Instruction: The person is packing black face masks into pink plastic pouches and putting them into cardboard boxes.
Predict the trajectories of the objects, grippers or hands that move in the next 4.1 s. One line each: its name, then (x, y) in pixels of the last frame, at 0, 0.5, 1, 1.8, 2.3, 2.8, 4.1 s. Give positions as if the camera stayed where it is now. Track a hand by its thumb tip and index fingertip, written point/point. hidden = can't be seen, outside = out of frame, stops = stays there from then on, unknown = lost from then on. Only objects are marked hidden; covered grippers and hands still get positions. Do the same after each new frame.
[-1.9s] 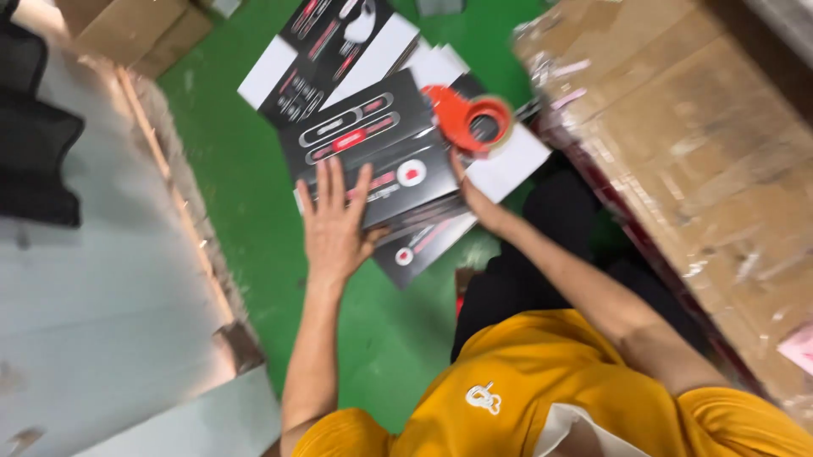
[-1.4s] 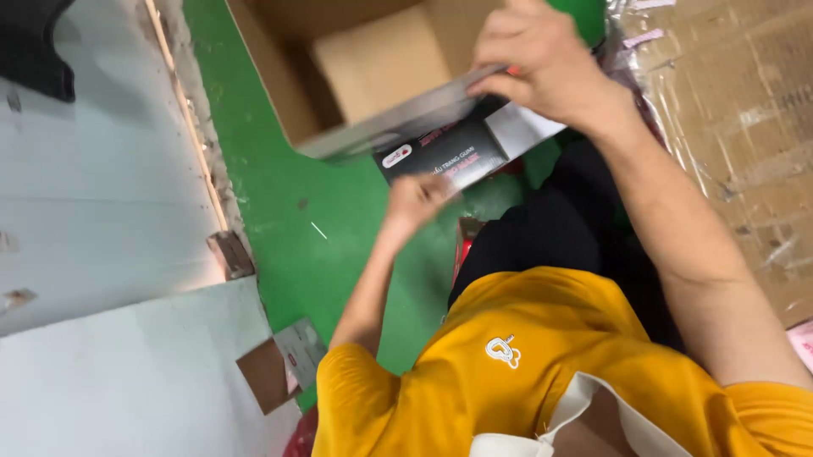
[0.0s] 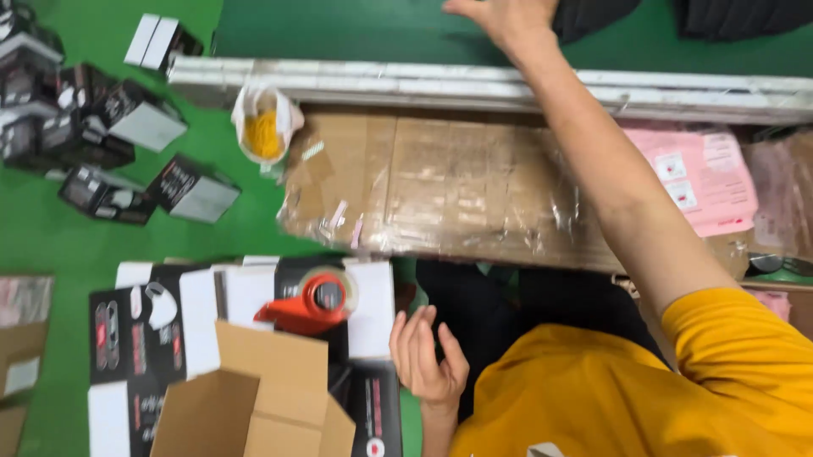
stack of black face masks: hidden (581, 51) (554, 82) (543, 190) (521, 209) (516, 219) (539, 184)
left hand: (436, 323)/(419, 321) (512, 227)/(484, 190) (525, 92)/(489, 68) (528, 200)/(482, 137) (510, 238)/(498, 176) (516, 247)/(494, 175) (500, 209)/(510, 173)

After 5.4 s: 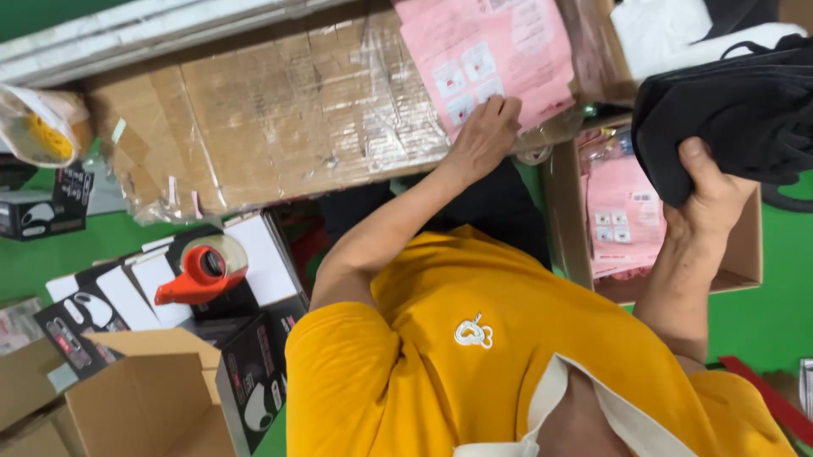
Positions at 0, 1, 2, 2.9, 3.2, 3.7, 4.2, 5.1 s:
stack of black face masks: (724, 121) (463, 109) (474, 165) hidden hidden hidden hidden hidden
stack of black face masks: outside outside outside outside outside outside outside (334, 179)
pink plastic pouch: (489, 63) (432, 122) (434, 179) (395, 185) (353, 189) (237, 182) (212, 167) (212, 167)
left hand: (513, 123)/(510, 120) (457, 112)/(416, 15) (431, 202)/(413, 148) (383, 172)/(379, 164) (301, 160)/(315, 147) (230, 172)/(154, 165) (248, 149)/(133, 116) (374, 175)/(307, 118)
right hand: (682, 148)/(738, 105) (492, 124)/(512, 86) (464, 177)/(446, 144) (410, 163)/(414, 155) (387, 153)/(409, 150) (274, 93)/(246, 32) outside (371, 163)/(361, 125)

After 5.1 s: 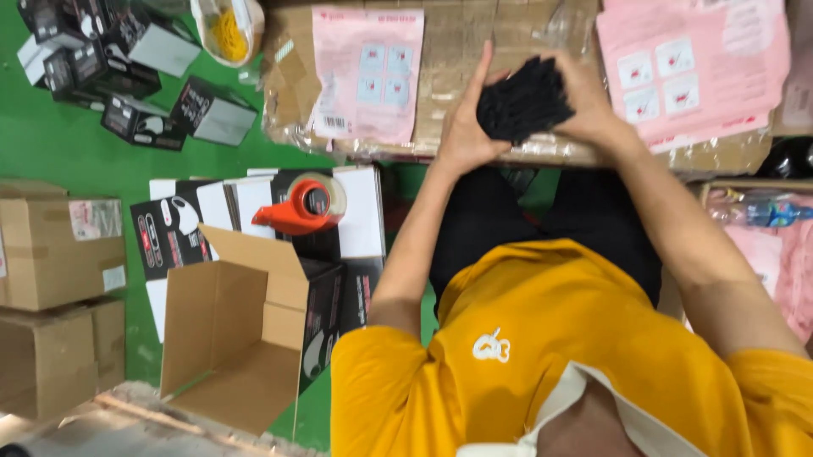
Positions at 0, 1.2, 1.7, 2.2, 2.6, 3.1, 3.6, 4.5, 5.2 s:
stack of black face masks: (523, 100) (532, 80) (541, 107) (617, 109) outside outside (783, 97) hidden hidden
pink plastic pouch: (692, 66) (692, 66) (692, 66) (692, 66) (690, 36) (694, 51) (677, 62) (653, 117) (560, 119)
left hand: (524, 125)/(491, 39) (492, 120)/(506, 73) (534, 124)/(516, 48) (589, 129)/(640, 51) (736, 88)/(742, 65) (735, 88)/(740, 83) (746, 81)/outside (659, 109)/(663, 89) (529, 151)/(506, 50)
right hand: (516, 115)/(525, 70) (567, 55)/(575, 35) (539, 108)/(547, 49) (580, 141)/(600, 71) outside (777, 110)/(801, 94) (751, 107)/(762, 74) (702, 112)/(719, 95) (653, 95)/(656, 104)

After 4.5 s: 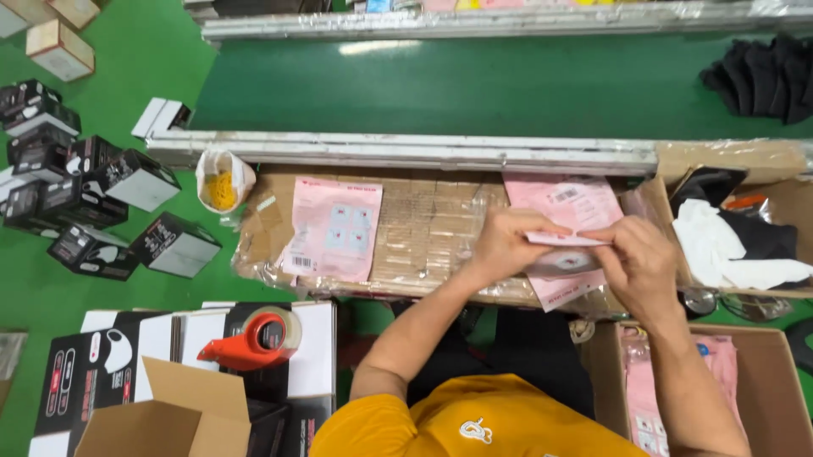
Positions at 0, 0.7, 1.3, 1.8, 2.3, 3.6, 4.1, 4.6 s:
stack of black face masks: (762, 79) hidden hidden hidden hidden (482, 239) (657, 317) (495, 217)
pink plastic pouch: (563, 251) (503, 251) (385, 224) (394, 224) stops
left hand: (564, 246)/(564, 233) (482, 267)/(463, 202) (385, 238)/(328, 204) (485, 200)/(450, 163) (514, 208)/(454, 122) (480, 248)/(440, 202) (427, 253)/(421, 220) (481, 249)/(474, 212)
right hand: (589, 248)/(595, 238) (561, 238)/(564, 244) (592, 85)/(651, 21) unknown

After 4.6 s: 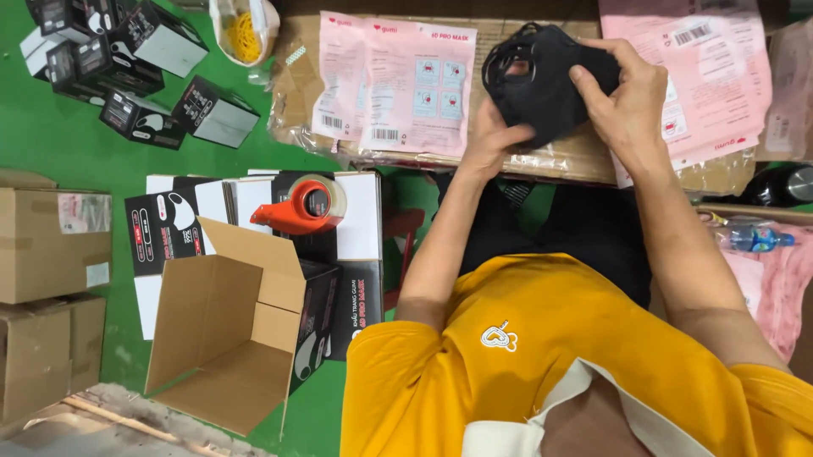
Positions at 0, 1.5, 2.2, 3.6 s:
stack of black face masks: (546, 84) (809, 163) (723, 122) hidden
pink plastic pouch: (699, 86) (690, 84) (685, 126) (635, 148)
left hand: (524, 128)/(520, 77) (716, 141)/(728, 128) (721, 151)/(737, 60) (621, 117)/(636, 100)
right hand: (573, 75)/(586, 49) (752, 174)/(791, 148) (714, 154)/(725, 114) (680, 130)/(697, 129)

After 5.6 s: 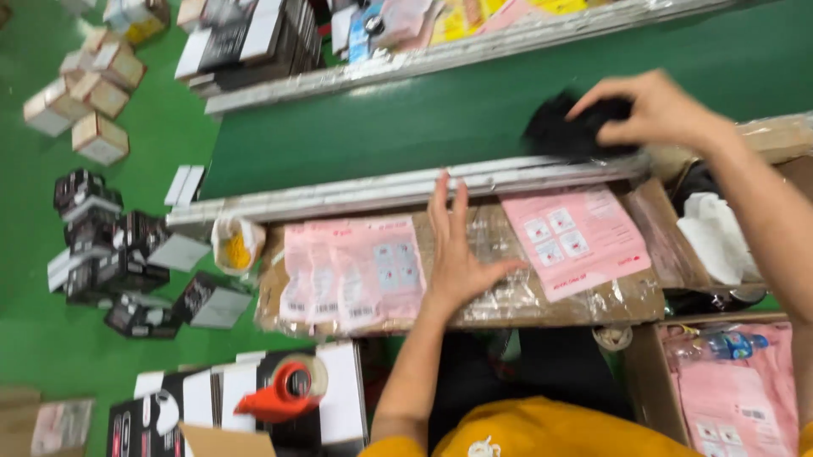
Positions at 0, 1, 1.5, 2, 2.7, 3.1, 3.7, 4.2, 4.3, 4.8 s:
stack of black face masks: (578, 127) (474, 263) (473, 269) (462, 261) (472, 251) (470, 246) (464, 231) (496, 250) (512, 256) (803, 268)
left hand: (525, 258)/(458, 178) (493, 286)/(432, 226) (488, 294)/(430, 228) (459, 277)/(418, 228) (411, 267)/(457, 229) (475, 256)/(465, 226) (475, 246)/(449, 219) (498, 265)/(489, 253) (512, 265)/(511, 250) (627, 217)/(625, 215)
right hand: (606, 135)/(581, 113) (489, 265)/(487, 227) (481, 267)/(487, 242) (506, 254)/(495, 233) (494, 228)/(492, 217) (497, 226)/(536, 164) (503, 247)/(524, 191) (494, 249)/(512, 188) (510, 257)/(531, 194) (790, 277)/(811, 249)

